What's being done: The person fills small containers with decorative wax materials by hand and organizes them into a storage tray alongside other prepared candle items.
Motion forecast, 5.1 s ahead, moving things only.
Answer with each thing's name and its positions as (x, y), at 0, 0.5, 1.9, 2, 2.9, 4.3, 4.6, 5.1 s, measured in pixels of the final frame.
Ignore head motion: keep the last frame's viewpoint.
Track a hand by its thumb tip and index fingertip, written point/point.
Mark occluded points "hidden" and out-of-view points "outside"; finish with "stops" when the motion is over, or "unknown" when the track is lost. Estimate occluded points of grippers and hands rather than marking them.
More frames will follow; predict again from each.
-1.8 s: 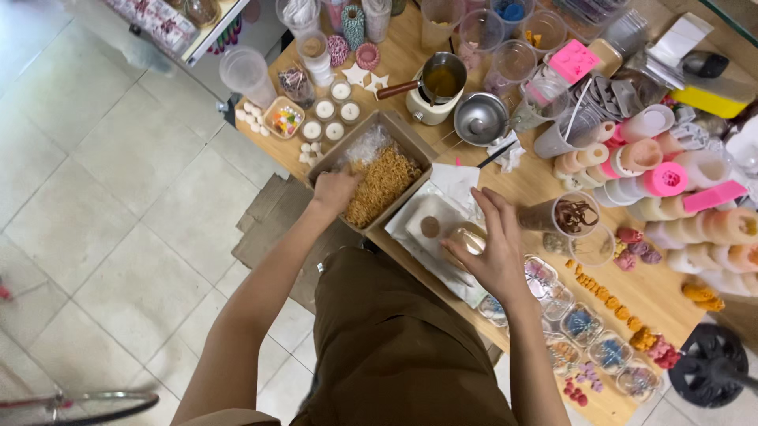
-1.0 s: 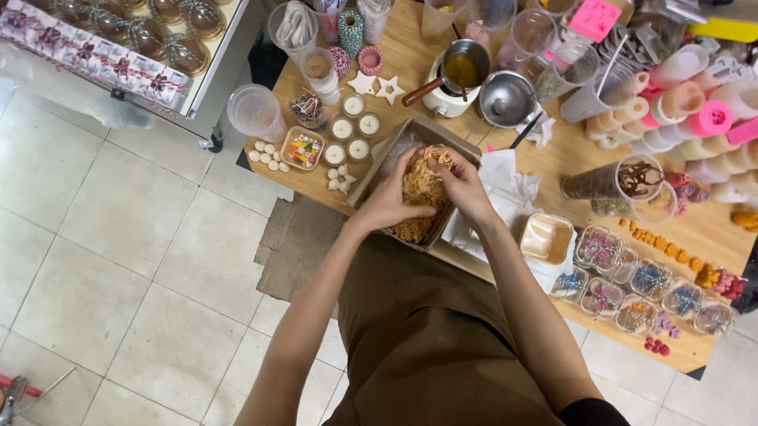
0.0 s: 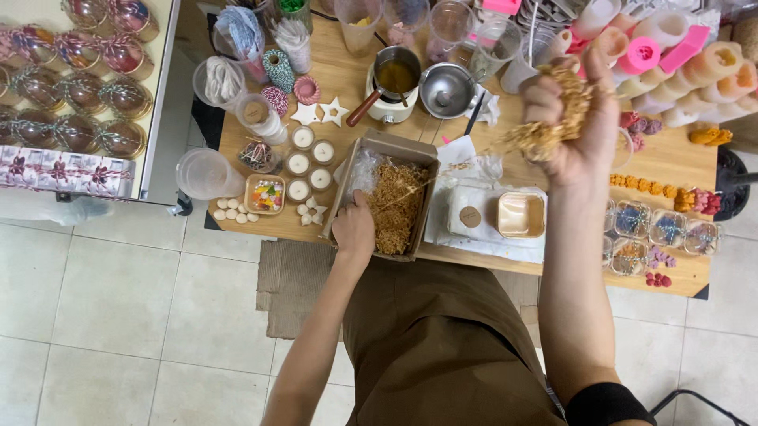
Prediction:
clump of shredded tan paper: (557, 112) (669, 117) hidden hidden hidden (516, 209) (515, 211) (510, 209)
left hand: (361, 209)/(357, 202) (365, 227)/(363, 178) (571, 186)/(605, 173) (574, 190)/(627, 181) (554, 195)/(574, 188) (526, 202)/(522, 194) (526, 202)/(520, 197) (536, 203)/(519, 183)
right hand: (605, 45)/(578, 78) (739, 77)/(713, 103) (605, 204)/(595, 177) (592, 222)/(576, 199) (601, 203)/(582, 168) (550, 204)/(544, 193) stops

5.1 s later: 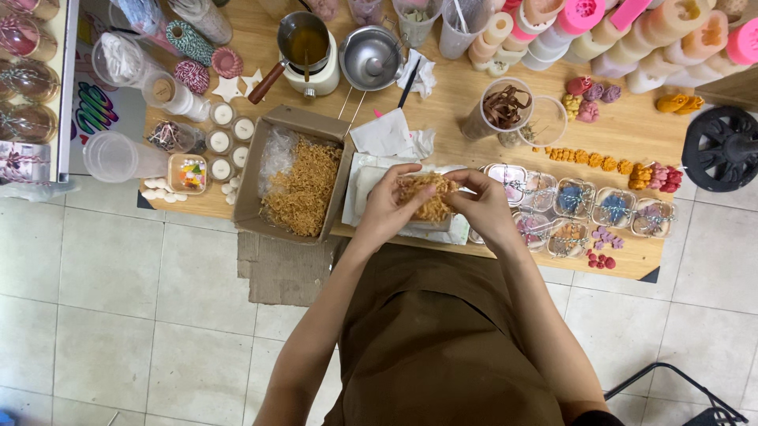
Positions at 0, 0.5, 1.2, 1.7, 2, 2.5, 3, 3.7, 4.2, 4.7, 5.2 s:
small square gold container: (429, 208) (429, 208) (427, 199) (427, 198) (424, 198) (419, 198) (410, 203) (425, 203) stops
clump of shredded tan paper: (428, 195) (431, 195) (426, 197) (425, 195) (423, 196) (419, 195) (414, 203) (424, 201) stops
smaller clump of shredded tan paper: hidden hidden hidden hidden hidden hidden hidden (266, 201) (252, 182) (263, 177) (289, 139)
left hand: (430, 195)/(419, 171) (423, 207)/(407, 171) (412, 225)/(405, 206) (431, 241)/(413, 202) (427, 245)/(416, 213) (416, 239)/(402, 218) (276, 219)/(269, 194) (257, 207)/(256, 200) (261, 201)/(230, 161) (262, 186)/(278, 179) (272, 192)/(280, 206)
right hand: (448, 196)/(446, 181) (449, 195)/(449, 180) (434, 198)/(439, 176) (439, 213)/(437, 193) (442, 218)/(433, 191) (429, 220)/(420, 196) (364, 208)/(353, 194) (270, 221)/(252, 186) (246, 186)/(237, 171) (261, 175)/(258, 168) (285, 137)/(288, 134)

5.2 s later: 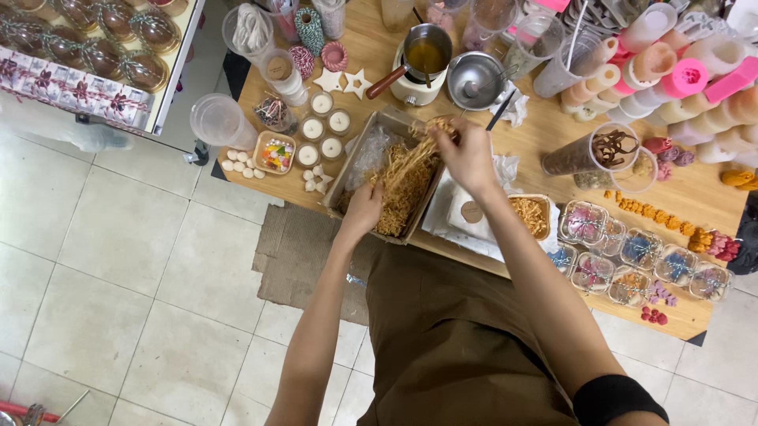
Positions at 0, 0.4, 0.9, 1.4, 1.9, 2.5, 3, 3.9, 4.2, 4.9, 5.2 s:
smaller clump of shredded tan paper: (436, 135) (527, 67) (639, 66) (552, 183) (600, 202) hidden hidden (540, 210) (535, 209) (525, 220) (523, 220)
left hand: (379, 183)/(377, 198) (368, 200)/(364, 196) (419, 190)/(397, 146) (572, 142)/(603, 136) (653, 173)/(684, 153) (659, 195)/(673, 178) (607, 230)/(629, 237) (570, 221)/(559, 208) (558, 216)/(551, 203) (527, 215)/(519, 211) (533, 244)/(532, 221)
right hand: (436, 132)/(433, 130) (526, 63)/(516, 59) (643, 59)/(631, 53) (614, 190)/(611, 170) (681, 220)/(682, 175) (700, 193)/(691, 156) (688, 245)/(655, 197) (586, 216)/(588, 208) (580, 222)/(571, 212) (576, 220)/(575, 216) (563, 217)/(575, 202)

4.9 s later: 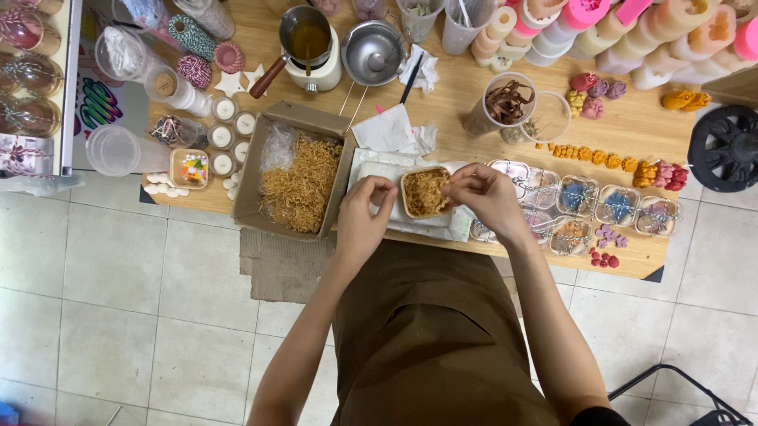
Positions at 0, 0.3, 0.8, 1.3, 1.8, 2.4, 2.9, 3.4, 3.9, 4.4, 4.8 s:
small square gold container: (426, 193) (425, 193) (421, 190) (427, 192) (434, 196) (435, 198) (436, 196) (450, 195) (449, 189) stops
orange wax figure: (644, 174) (644, 174) (644, 174) (644, 174) (644, 174) (644, 174) (644, 174) (644, 174) (644, 174) (643, 170) (677, 137)
clear plastic lid: hidden hidden hidden hidden hidden hidden (539, 199) (574, 237) stops
left hand: (397, 193)/(392, 190) (413, 220)/(409, 197) (424, 232)/(420, 201) (421, 237)/(422, 203) (444, 236)/(440, 211) (464, 229)/(449, 210) (478, 211)/(466, 189) (492, 208)/(485, 187) (490, 203)/(483, 190) (467, 203)/(459, 196) (439, 213)/(425, 194)
right hand: (450, 188)/(451, 183) (435, 188)/(443, 170) (436, 199)/(433, 181) (445, 199)/(439, 182) (459, 213)/(460, 190) (568, 214)/(571, 206) (603, 195)/(601, 188) (690, 184)/(713, 159) (647, 190)/(652, 151) (643, 186)/(658, 140) (685, 153)/(711, 111)

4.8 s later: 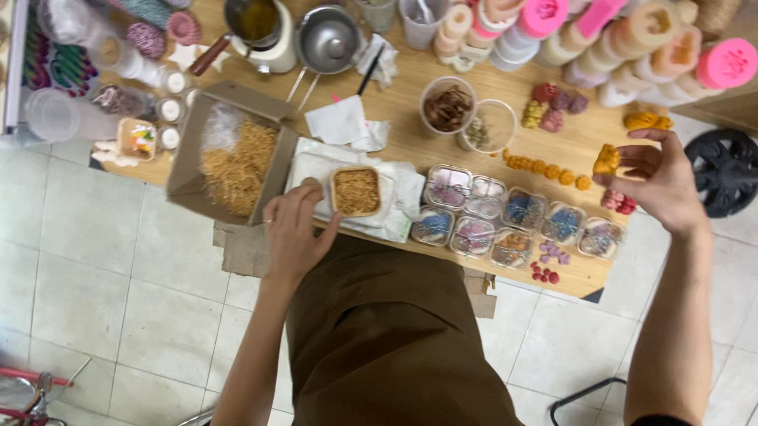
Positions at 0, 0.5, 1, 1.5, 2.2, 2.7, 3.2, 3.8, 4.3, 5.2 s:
orange wax figure: (608, 161) (348, 189) (348, 191) (350, 193) (363, 195) stops
clear plastic lid: (512, 247) (512, 247) (512, 247) (512, 247) (512, 247) (523, 245) (532, 214) (418, 159) (392, 123) (392, 123)
left hand: (336, 214)/(319, 194) (324, 231)/(318, 195) (318, 223)/(309, 196) (325, 226)/(314, 185) (349, 228)/(346, 184) (412, 265)/(424, 249) (366, 256)/(369, 228) (318, 228)/(315, 198) (308, 214)/(307, 190) (265, 206)/(274, 188)
right hand: (601, 180)/(634, 139) (336, 212)/(327, 166) (334, 213)/(321, 171) (333, 213)/(321, 167) (359, 207)/(372, 197) (526, 237)/(538, 236) (551, 230)/(555, 238) (432, 171)/(441, 181) (476, 196)/(484, 189) (448, 219)/(468, 167)

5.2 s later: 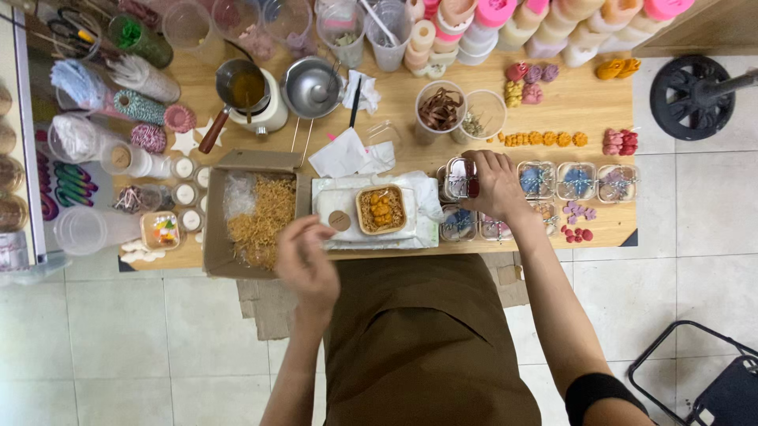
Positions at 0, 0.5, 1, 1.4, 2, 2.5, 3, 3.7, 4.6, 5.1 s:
twine-tied square box with pink candle: (463, 178) (488, 203) (421, 195) (381, 208) (192, 293) (71, 346) (21, 278) outside outside (4, 103)
left hand: (311, 232)/(313, 215) (475, 219)/(454, 178) (422, 211)/(400, 179) (371, 241)/(343, 196) (118, 368)/(114, 327) outside outside outside outside outside
right hand: (464, 205)/(467, 153) (495, 239)/(516, 165) (566, 219)/(604, 153) (477, 213)/(476, 185) (137, 379)/(57, 340) outside outside outside outside outside

